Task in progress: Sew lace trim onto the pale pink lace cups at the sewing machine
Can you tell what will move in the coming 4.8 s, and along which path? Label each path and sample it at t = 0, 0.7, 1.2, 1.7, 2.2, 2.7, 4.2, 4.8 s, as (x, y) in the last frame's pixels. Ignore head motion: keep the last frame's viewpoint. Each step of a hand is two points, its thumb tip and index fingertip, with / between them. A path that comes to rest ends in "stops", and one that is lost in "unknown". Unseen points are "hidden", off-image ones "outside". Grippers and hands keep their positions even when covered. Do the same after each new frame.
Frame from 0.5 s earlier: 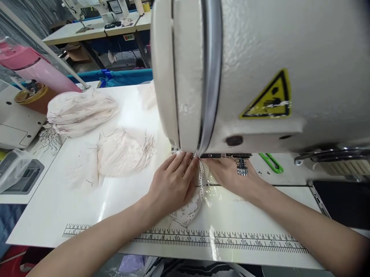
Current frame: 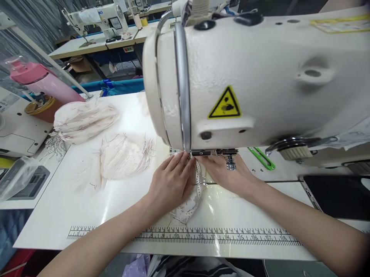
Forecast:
pale pink lace cup: (187, 192) (184, 175) (183, 173) (182, 172) (182, 168) (180, 166) (180, 161) (177, 159)
left hand: (191, 176)/(197, 158) (194, 212)/(191, 212) (169, 187)/(167, 190) (174, 183)/(175, 184) (183, 189)/(190, 181) (187, 180)/(187, 188) (185, 181)/(196, 176) (176, 175)/(186, 168)
right hand: (198, 170)/(189, 158) (207, 171)/(201, 176) (204, 180)/(199, 174) (197, 185)/(197, 172) (206, 177)/(199, 179) (199, 180)/(198, 183) (203, 173)/(197, 172) (196, 171)/(188, 174)

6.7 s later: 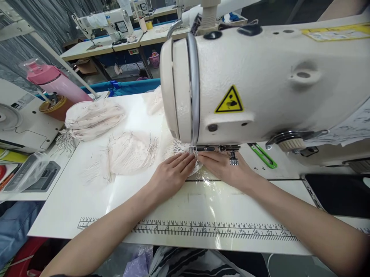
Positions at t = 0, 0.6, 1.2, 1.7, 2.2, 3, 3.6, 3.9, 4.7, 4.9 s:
pale pink lace cup: (179, 150) (178, 147) (177, 146) (177, 146) (175, 143) (174, 140) (175, 142) (174, 144) (171, 142) (170, 141)
left hand: (189, 169)/(198, 160) (183, 168)/(193, 157) (190, 170)/(195, 155) (193, 169)/(196, 154) (191, 167)/(198, 161) (179, 163)/(189, 157) (185, 167)/(196, 158) (183, 168)/(195, 158) (187, 166)/(194, 155) (188, 167)/(195, 156)
right hand: (211, 157)/(202, 159) (202, 167)/(194, 169) (206, 162)/(199, 167) (211, 158)/(201, 159) (213, 156)/(202, 158) (199, 164)/(191, 159) (204, 168)/(196, 169) (206, 170)/(197, 173) (207, 165)/(196, 166) (208, 164)/(198, 164)

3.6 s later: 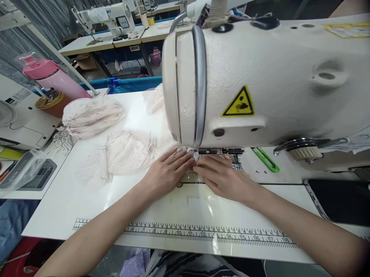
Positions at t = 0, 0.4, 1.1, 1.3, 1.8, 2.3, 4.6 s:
pale pink lace cup: (175, 143) (174, 144) (171, 143) (171, 142) (170, 138) (170, 135) (175, 147)
pale pink lace cup: (98, 165) (98, 165) (98, 165) (98, 165) (98, 165) (98, 165) (90, 172)
left hand: (185, 169)/(197, 160) (183, 169)/(195, 160) (187, 168)/(194, 157) (188, 169)/(195, 158) (190, 170)/(196, 158) (189, 168)/(196, 155) (134, 158)/(130, 147)
right hand: (205, 170)/(196, 171) (206, 172)/(197, 175) (207, 168)/(196, 168) (208, 166)/(198, 166) (212, 163)/(202, 162) (209, 162)/(197, 159) unknown

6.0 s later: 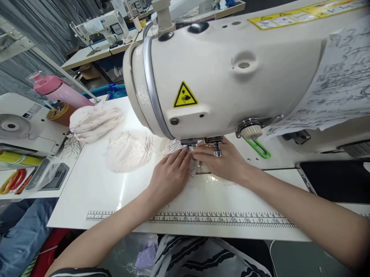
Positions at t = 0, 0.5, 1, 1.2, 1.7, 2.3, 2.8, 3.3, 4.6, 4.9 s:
pale pink lace cup: (186, 165) (182, 160) (182, 159) (182, 158) (176, 165) (179, 161) (178, 156) (177, 157) (174, 153) (172, 151)
left hand: (188, 167)/(194, 153) (183, 160)/(191, 150) (182, 160)/(189, 149) (181, 158)/(189, 148) (178, 189)/(168, 175) (181, 168)/(185, 161) (175, 163)/(179, 169) (183, 168)/(190, 152) (186, 163)/(191, 149) (178, 164)/(189, 154)

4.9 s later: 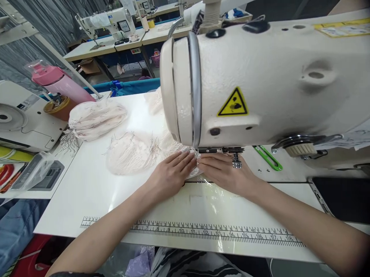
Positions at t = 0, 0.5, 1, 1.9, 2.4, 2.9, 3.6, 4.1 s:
pale pink lace cup: (182, 157) (180, 152) (178, 149) (177, 147) (176, 146) (178, 149) (178, 154) (176, 152)
left hand: (186, 171)/(198, 160) (182, 169)/(193, 157) (187, 170)/(193, 156) (193, 171)/(196, 156) (191, 167)/(197, 154) (187, 162)/(191, 163) (183, 171)/(185, 176) (189, 179)/(196, 167)
right hand: (207, 165)/(201, 167) (205, 167)/(195, 169) (203, 167)/(199, 171) (206, 163)/(197, 162) (205, 160)/(201, 161) (205, 165)/(196, 167) (196, 179)/(196, 175) (201, 179)/(198, 184)

